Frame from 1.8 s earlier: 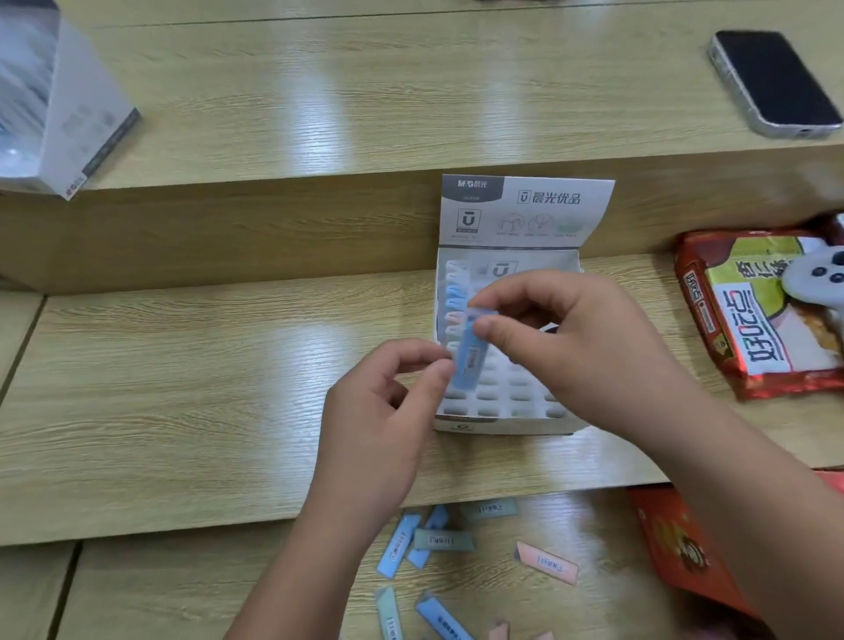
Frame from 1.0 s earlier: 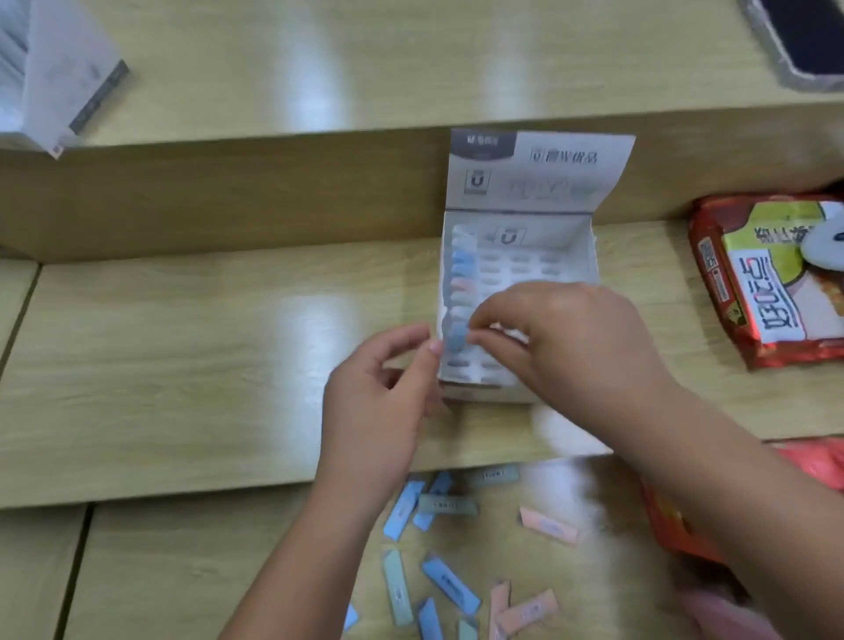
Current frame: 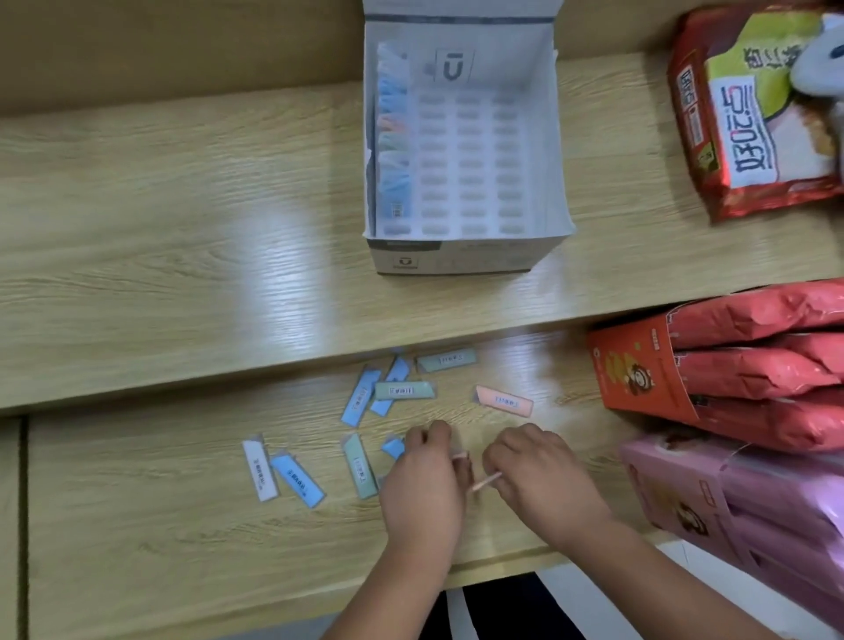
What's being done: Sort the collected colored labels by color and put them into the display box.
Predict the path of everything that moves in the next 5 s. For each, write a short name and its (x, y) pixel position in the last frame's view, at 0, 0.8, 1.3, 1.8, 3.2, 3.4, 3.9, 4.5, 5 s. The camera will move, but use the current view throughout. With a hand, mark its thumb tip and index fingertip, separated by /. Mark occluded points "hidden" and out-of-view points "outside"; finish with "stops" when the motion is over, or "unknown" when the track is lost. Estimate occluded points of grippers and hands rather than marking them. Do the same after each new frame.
pink label case: (485, 482) outside (371, 95) (371, 152) (391, 199) stops
pink label case: (460, 457) (395, 267) (295, 83) (313, 104) (388, 217) stops
blue label case: (394, 447) (394, 447) (394, 447) (394, 447) (394, 447) (394, 447) (394, 447) (396, 443) (428, 336)
green label case: (359, 466) (359, 466) (359, 466) (359, 466) (359, 466) (359, 466) (359, 466) (355, 452) (316, 323)
left hand: (462, 446)/(451, 428) (413, 310)/(409, 302) (330, 146)/(327, 137) (335, 147)/(340, 128) (367, 198)/(370, 186) (355, 198)/(361, 192) (342, 434)/(338, 425) (363, 451)/(350, 465) (341, 337)/(350, 334)
right hand: (498, 496)/(499, 485) (493, 172)/(504, 124) (399, 176)/(410, 152) (386, 192)/(396, 191) (393, 222)/(400, 212) (405, 213)/(400, 211) (432, 444)/(427, 414) (406, 447)/(394, 424) (430, 352)/(416, 322)

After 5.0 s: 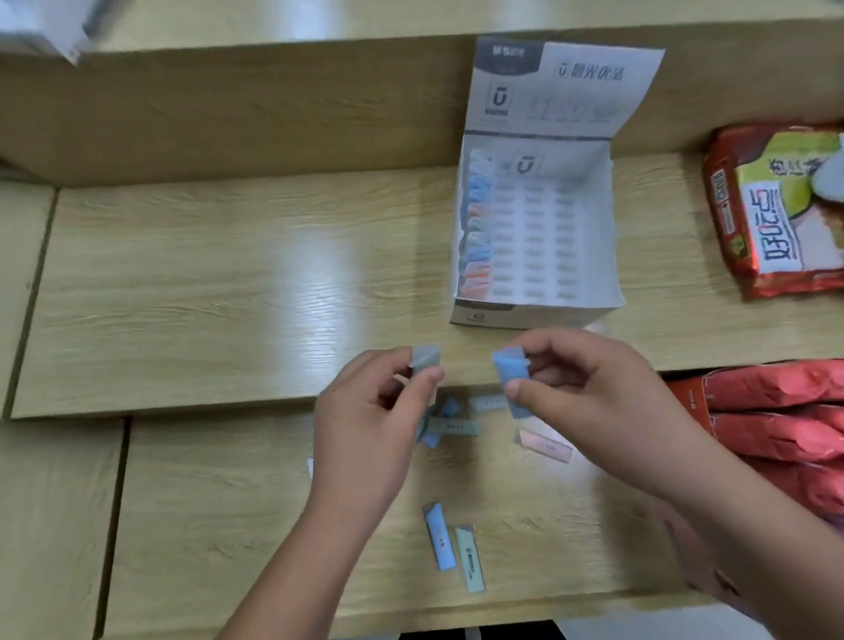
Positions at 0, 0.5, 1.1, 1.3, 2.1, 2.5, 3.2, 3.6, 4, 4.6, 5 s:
blue label case: (512, 377) (557, 137) (521, 149) stops
green label case: (423, 360) (517, 174) (509, 193) (509, 194) (525, 189) (549, 175) (514, 177) stops
green label case: (488, 402) (488, 402) (488, 402) (488, 402) (488, 402) (488, 402) (488, 402) (488, 402) (488, 402) (486, 410) (508, 422)
green label case: (454, 426) (454, 426) (454, 426) (454, 426) (454, 426) (454, 426) (454, 426) (454, 426) (454, 426) (475, 430) (479, 437)
left hand: (435, 372)/(444, 370) (531, 188)/(533, 176) (527, 206)/(529, 191) (527, 208)/(529, 190) (545, 200)/(536, 187) (558, 188)/(537, 174) (519, 235)/(498, 195) (489, 243)/(488, 205) (469, 383)/(467, 382) (464, 431)/(453, 423) (474, 453)/(460, 448)
right hand: (505, 391)/(498, 365) (557, 147)/(562, 105) (528, 150)/(527, 137) (529, 152)/(529, 138) (559, 133)/(551, 136) (557, 162)/(557, 160) (522, 169)/(532, 167) (601, 153)/(594, 140) (552, 400)/(539, 399) (499, 428)/(503, 412) (498, 425)/(497, 406)

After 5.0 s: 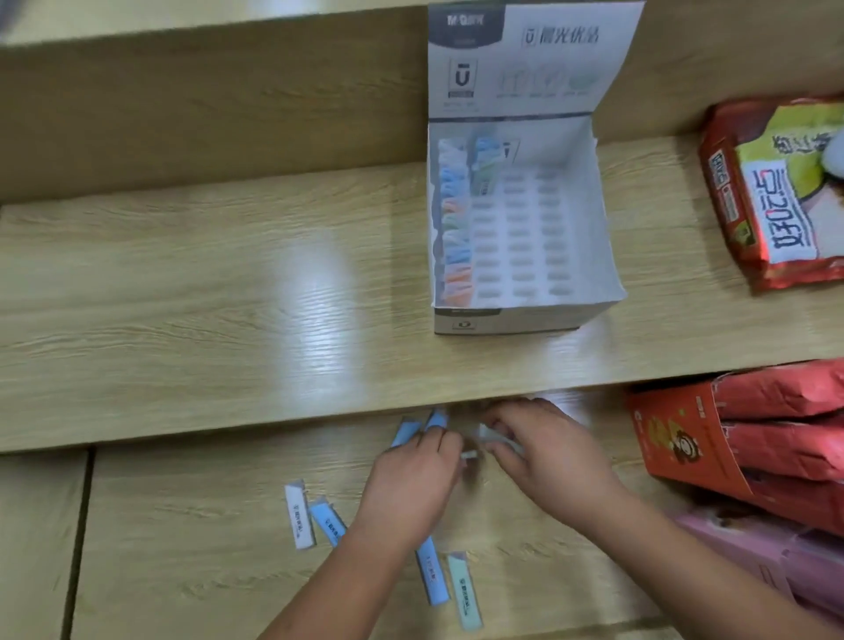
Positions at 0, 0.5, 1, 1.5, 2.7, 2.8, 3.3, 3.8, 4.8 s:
green label case: (497, 437) (595, 164) (497, 160) (490, 162) hidden hidden hidden hidden (490, 167)
green label case: (467, 454) (452, 257) (439, 158) (455, 169) (501, 168) (497, 176) (494, 179) (488, 193) (488, 193)
blue label case: (437, 421) (437, 421) (437, 421) (437, 421) (437, 421) (437, 421) (437, 421) (437, 421) (425, 440)
left hand: (463, 472)/(446, 467) (449, 265)/(450, 250) (445, 172)/(459, 146) (457, 182)/(476, 155) (470, 190)/(435, 148) (467, 211)/(429, 167) (465, 209)/(428, 165) (454, 206)/(423, 172) (405, 437)/(398, 417)
right hand: (486, 440)/(485, 419) (606, 152)/(606, 126) (502, 163)/(506, 154) (495, 158)/(496, 143) (521, 155)/(526, 140) (511, 174)/(515, 155) (512, 161)/(508, 148) (512, 170)/(506, 152) (430, 434)/(419, 404)

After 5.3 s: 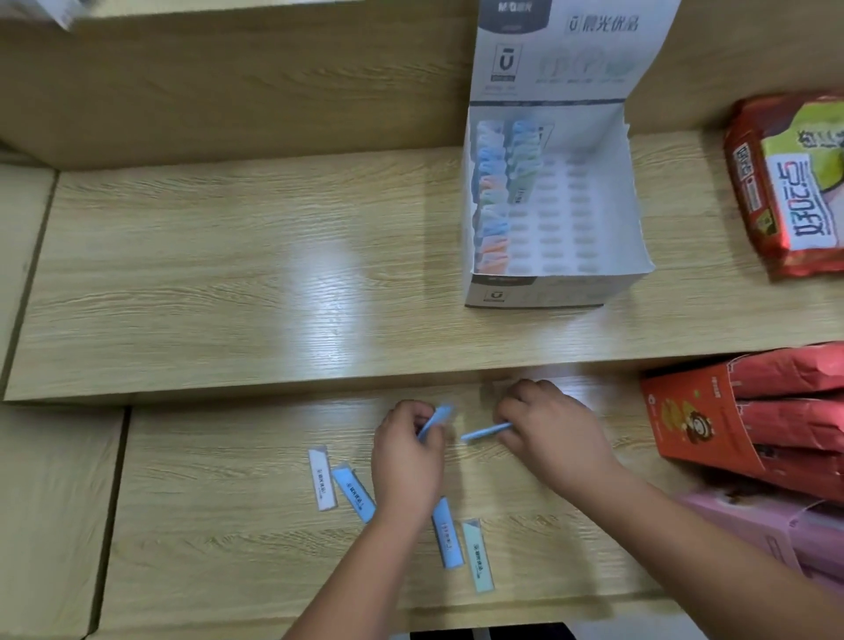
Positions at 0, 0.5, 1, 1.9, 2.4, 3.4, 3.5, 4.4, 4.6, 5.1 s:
blue label case: (485, 431) (611, 320) (581, 132) (523, 187) stops
blue label case: (434, 421) (512, 337) (500, 132) (503, 156) (512, 139) (523, 198) (521, 201) (523, 209) stops
pink label case: (560, 435) (560, 435) (560, 435) (560, 435) (560, 435) (560, 435) (560, 435) (560, 435) (550, 440) (533, 455)
blue label case: (447, 533) (447, 533) (447, 533) (447, 533) (447, 533) (447, 533) (447, 533) (447, 533) (447, 533) (447, 513)
left hand: (437, 424)/(439, 415) (516, 356)/(506, 336) (500, 149)/(526, 106) (501, 168)/(508, 131) (512, 149)/(521, 110) (487, 190)/(503, 181) (487, 192)/(503, 183) (456, 446)/(453, 426) (475, 500)/(466, 476) (457, 517)/(435, 500)
right hand: (496, 427)/(499, 417) (606, 343)/(612, 309) (595, 136)/(583, 112) (534, 201)/(529, 182) (564, 107)/(537, 74) (538, 182)/(543, 175) (537, 189)/(542, 185) (556, 443)/(552, 417) (548, 462)/(550, 426) (525, 466)/(526, 448)

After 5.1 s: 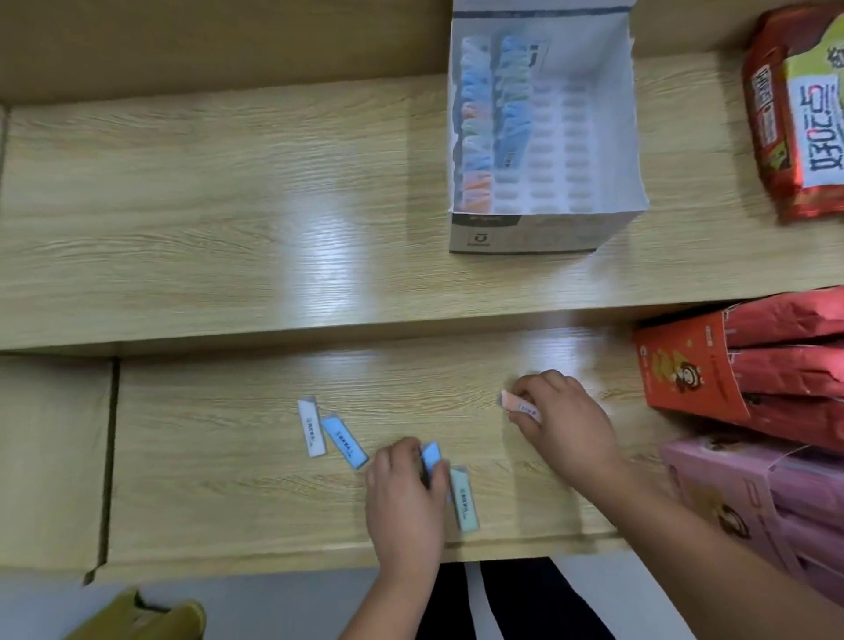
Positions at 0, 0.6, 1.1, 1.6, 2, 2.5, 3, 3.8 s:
pink label case: (521, 405) (534, 321) (567, 60) (525, 134) (528, 144) hidden hidden (515, 144)
blue label case: (431, 459) (432, 299) outside (470, 45) (470, 56) (489, 70) (553, 101) (510, 174)
left hand: (443, 463)/(422, 448) (448, 320)/(450, 317) (477, 76)/(495, 59) (473, 103)/(483, 81) (471, 107)/(480, 88) (484, 100)/(498, 80) (480, 154)/(499, 102) (464, 144)/(480, 115)
right hand: (512, 416)/(514, 398) (519, 339)/(523, 330) (569, 46)/(550, 66) (521, 139)/(519, 122) (522, 145)/(521, 135) (524, 81)/(522, 68) (560, 111)/(570, 100) (530, 141)/(534, 129)

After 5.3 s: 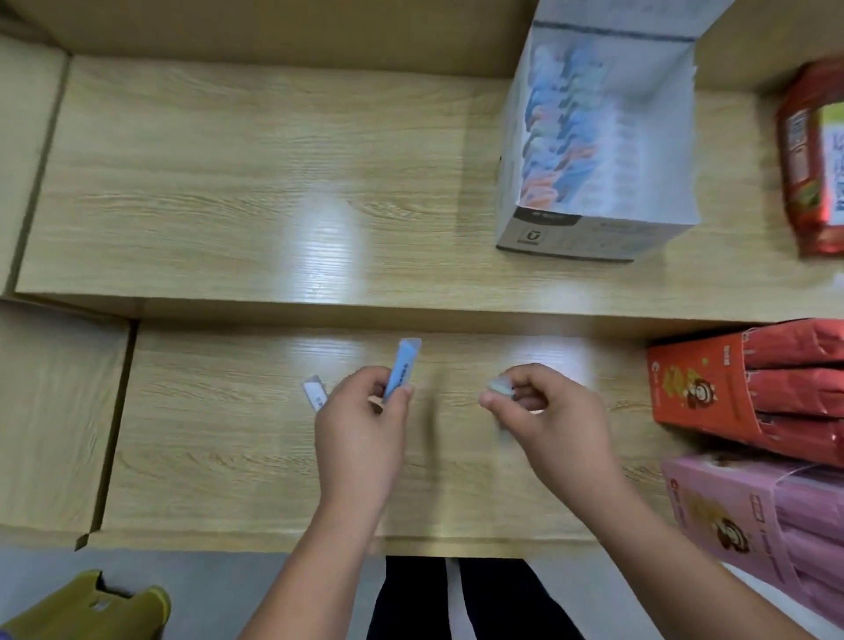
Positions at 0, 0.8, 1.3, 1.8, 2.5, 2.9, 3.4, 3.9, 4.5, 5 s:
green label case: (501, 388) (595, 162) (580, 191) (578, 183) stops
blue label case: (401, 368) (597, 83) (581, 111) (593, 117) (588, 188) (571, 209) (578, 205) stops
white label case: (315, 393) (315, 393) (315, 393) (315, 393) (315, 393) (315, 393) (315, 393) (315, 393) (312, 395) (447, 310)
left hand: (404, 383)/(406, 383) (566, 137)/(598, 122) (559, 149)/(586, 134) (574, 165)/(586, 131) (531, 182)/(562, 128) (533, 183)/(567, 132) (461, 190)/(469, 159) (272, 389)/(268, 379) (272, 420)/(257, 405) (358, 367)/(351, 336)
right hand: (480, 399)/(493, 394) (587, 177)/(592, 154) (570, 187)/(574, 168) (616, 107)/(612, 80) (604, 180)/(598, 167) (584, 213)/(583, 197) (600, 222)/(582, 214) (350, 413)/(351, 392) (304, 406)/(314, 375) (420, 331)/(427, 318)

